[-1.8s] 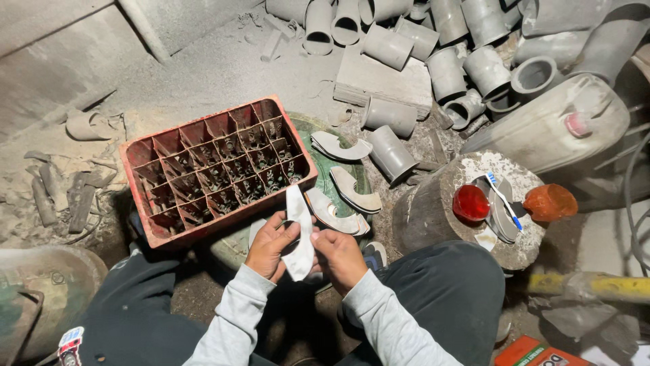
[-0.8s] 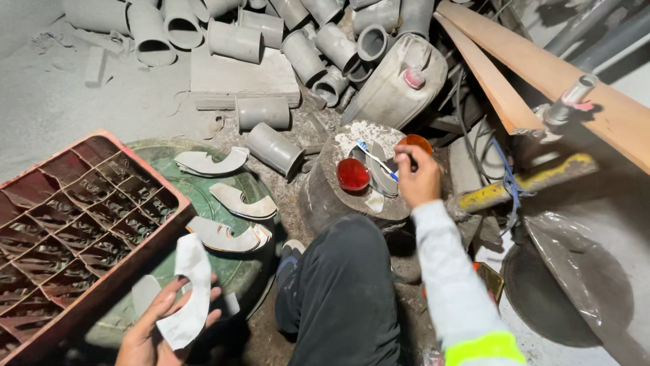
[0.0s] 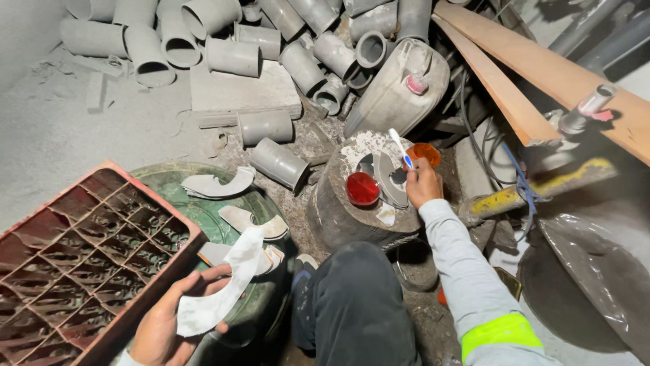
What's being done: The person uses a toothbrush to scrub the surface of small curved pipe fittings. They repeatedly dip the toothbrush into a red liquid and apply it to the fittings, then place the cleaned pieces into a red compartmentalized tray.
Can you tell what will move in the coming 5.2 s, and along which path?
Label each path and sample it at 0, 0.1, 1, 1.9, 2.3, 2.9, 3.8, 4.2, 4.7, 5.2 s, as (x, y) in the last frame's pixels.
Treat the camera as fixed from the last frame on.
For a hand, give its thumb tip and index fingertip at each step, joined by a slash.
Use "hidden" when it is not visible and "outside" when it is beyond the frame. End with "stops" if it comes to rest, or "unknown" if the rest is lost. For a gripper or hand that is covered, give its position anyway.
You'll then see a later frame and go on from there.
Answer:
white curved flat piece: (233, 285) (231, 280) (205, 281) (209, 282) (210, 281) (228, 294) (230, 305) (232, 309) (230, 302) (232, 300)
blue and white toothbrush: (403, 153) (401, 146) (374, 196) (379, 197) (398, 181) (288, 247) (278, 267) (278, 264) (291, 254) (275, 294)
left hand: (192, 273)/(228, 270) (186, 267)/(224, 266) (160, 280)/(201, 265) (159, 282)/(200, 267) (163, 281)/(202, 265) (177, 297)/(218, 273) (181, 310)/(222, 286) (182, 309)/(224, 289) (174, 304)/(219, 284) (184, 302)/(224, 281)
right hand: (411, 167)/(413, 165) (404, 165)/(409, 162) (387, 207)/(388, 200) (391, 209)/(392, 199) (408, 194)/(406, 193) (307, 270)/(299, 259) (318, 273)/(301, 261) (308, 282)/(290, 264) (319, 280)/(302, 265) (314, 304)/(290, 289)

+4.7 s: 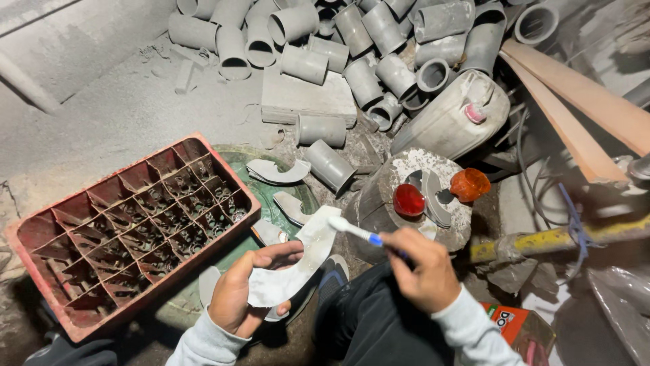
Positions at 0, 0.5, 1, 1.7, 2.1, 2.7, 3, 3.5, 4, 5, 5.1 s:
white curved flat piece: (307, 264) (308, 264) (316, 272) (290, 258) (288, 258) (285, 253) (282, 250) (293, 253) (301, 249) (339, 282) (334, 289)
blue and white toothbrush: (365, 235) (345, 267) (350, 250) (425, 204) (426, 206) (432, 207) (440, 235) (462, 258) (331, 277) (376, 218) (367, 215)
left hand: (263, 255)/(298, 247) (269, 255)/(302, 246) (277, 261)/(310, 257) (253, 249)/(285, 241) (250, 250)/(283, 240) (249, 246)/(281, 237) (244, 244)/(276, 234) (256, 244)/(285, 236) (264, 246)/(293, 232) (305, 284)/(328, 269) (313, 296)/(333, 273)
right hand: (392, 261)/(380, 244) (383, 282)/(366, 263) (384, 267)/(369, 247) (440, 219)/(441, 210) (441, 219)/(439, 210) (446, 215)/(444, 218) (453, 247)/(450, 252) (481, 274)/(475, 276) (359, 290)/(356, 279) (362, 252)/(355, 257) (356, 255)/(348, 263)

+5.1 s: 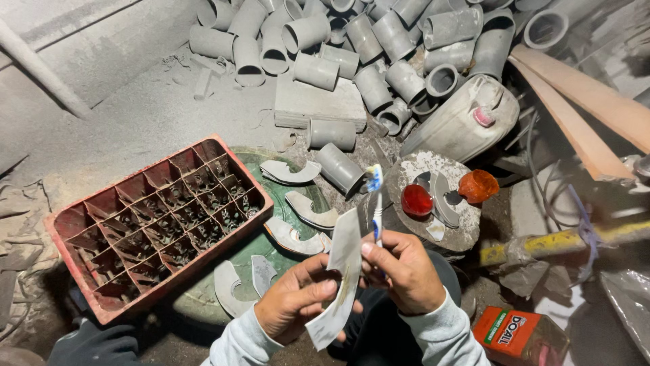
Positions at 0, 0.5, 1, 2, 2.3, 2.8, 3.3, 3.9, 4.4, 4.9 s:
white curved flat piece: (347, 279) (317, 263) (291, 247) (288, 247) (300, 259) (287, 239) (286, 241) (294, 246) (295, 251) (291, 246)
blue and white toothbrush: (378, 208) (372, 228) (335, 301) (344, 296) (346, 260) (332, 288) (339, 293) (328, 301) (346, 286) (334, 301)
left hand: (327, 283)/(347, 263) (306, 268)/(322, 247) (283, 253)/(292, 233) (281, 253)/(292, 232) (291, 263)/(304, 242) (279, 245)/(284, 225) (279, 248)/(284, 227) (286, 253)/(295, 235) stops
right hand: (368, 247)/(360, 254) (384, 252)/(369, 239) (357, 307)/(347, 295) (367, 303)/(355, 291) (372, 275)/(361, 261) (358, 305)/(349, 292) (358, 304)/(351, 296) (352, 310)/(343, 302) (365, 296)/(355, 287) (356, 308)/(345, 295)

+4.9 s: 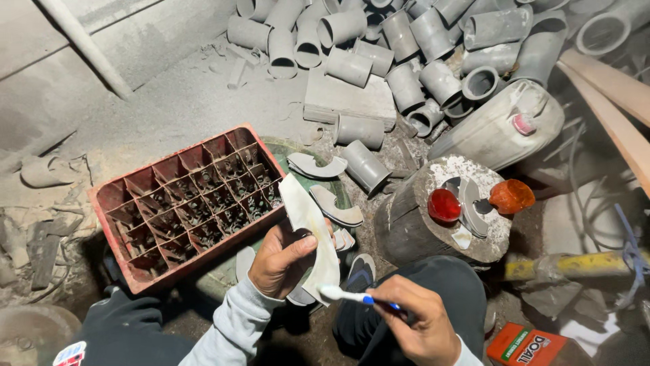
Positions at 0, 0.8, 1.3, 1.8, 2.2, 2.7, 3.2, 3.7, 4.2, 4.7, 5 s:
white curved flat piece: (320, 238) (327, 253) (324, 254) (338, 275) (344, 282) (269, 173) (234, 108) (242, 115) (244, 118) stops
blue and white toothbrush: (357, 297) (376, 266) (395, 277) (386, 257) (401, 221) (410, 134) (371, 156) (364, 155) (362, 157) stops
left hand: (312, 243)/(324, 227) (318, 256)/(331, 238) (315, 259)/(333, 243) (328, 275)/(350, 257) (336, 284)/(357, 265) (270, 187)/(265, 173) (236, 117)/(228, 103) (239, 123)/(234, 107) (239, 124)/(235, 104) (241, 130)/(237, 112) (240, 129)/(233, 114)
right hand: (379, 307)/(370, 292) (398, 278)/(392, 265) (414, 287)/(405, 276) (410, 261)/(401, 250) (420, 237)/(412, 227) (418, 168)/(415, 161) (384, 170)/(383, 164) (379, 169)/(377, 162) stops

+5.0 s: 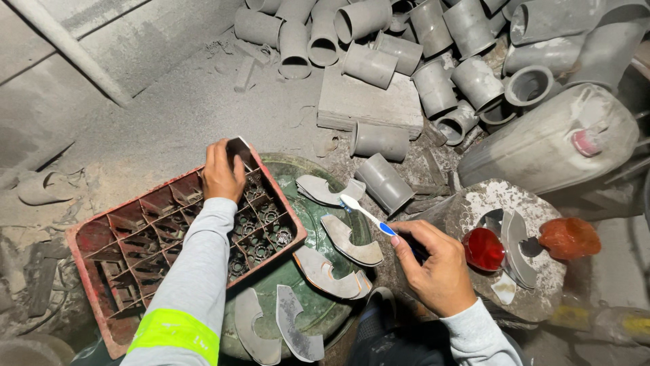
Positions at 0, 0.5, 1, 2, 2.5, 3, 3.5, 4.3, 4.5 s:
white curved flat piece: (241, 148) (289, 205) (338, 325) (348, 258) (329, 228) (234, 139) (227, 145) (223, 160) (223, 160)
blue and white toothbrush: (374, 219) (422, 198) (393, 235) (396, 206) (380, 189) (398, 182) (391, 181) (394, 189) (399, 203)
left hand: (236, 157)/(227, 140) (279, 215)/(302, 205) (312, 340)/(357, 317) (338, 301)/(332, 252) (318, 268)/(315, 244) (246, 162)/(235, 148) (239, 170)/(229, 158) (275, 244)/(268, 238) (302, 327)/(288, 312)
right hand: (394, 238)/(392, 226) (397, 238)/(385, 209) (385, 316)/(340, 254) (359, 258)/(356, 225) (355, 243)/(362, 188) (362, 224)/(376, 176) (359, 224)/(370, 176) (361, 226)/(370, 186) (364, 238)/(373, 205)

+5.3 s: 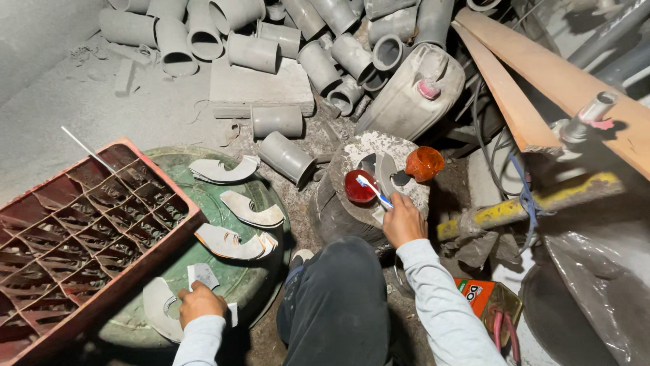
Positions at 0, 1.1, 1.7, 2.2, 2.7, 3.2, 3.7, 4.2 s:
blue and white toothbrush: (377, 193) (378, 192) (386, 202) (392, 220) (280, 240) (265, 262) (280, 239) (283, 248)
mottled gray curved flat piece: (208, 287) (232, 278) (191, 258) (183, 260) (220, 256) (211, 266) (227, 278) (227, 280)
left hand: (216, 297)/(196, 288) (222, 273)/(236, 262) (131, 246)/(194, 240) (131, 244)/(186, 236) (187, 244)/(230, 238) (187, 254)/(200, 260) (200, 260)/(211, 273) (198, 261)/(212, 272)
right hand: (390, 210)/(391, 200) (394, 200)/(392, 192) (397, 209)/(401, 206) (406, 226)/(409, 216) (314, 254)/(308, 240) (309, 257)/(295, 242) (319, 247)/(310, 233) (317, 255)/(304, 241)

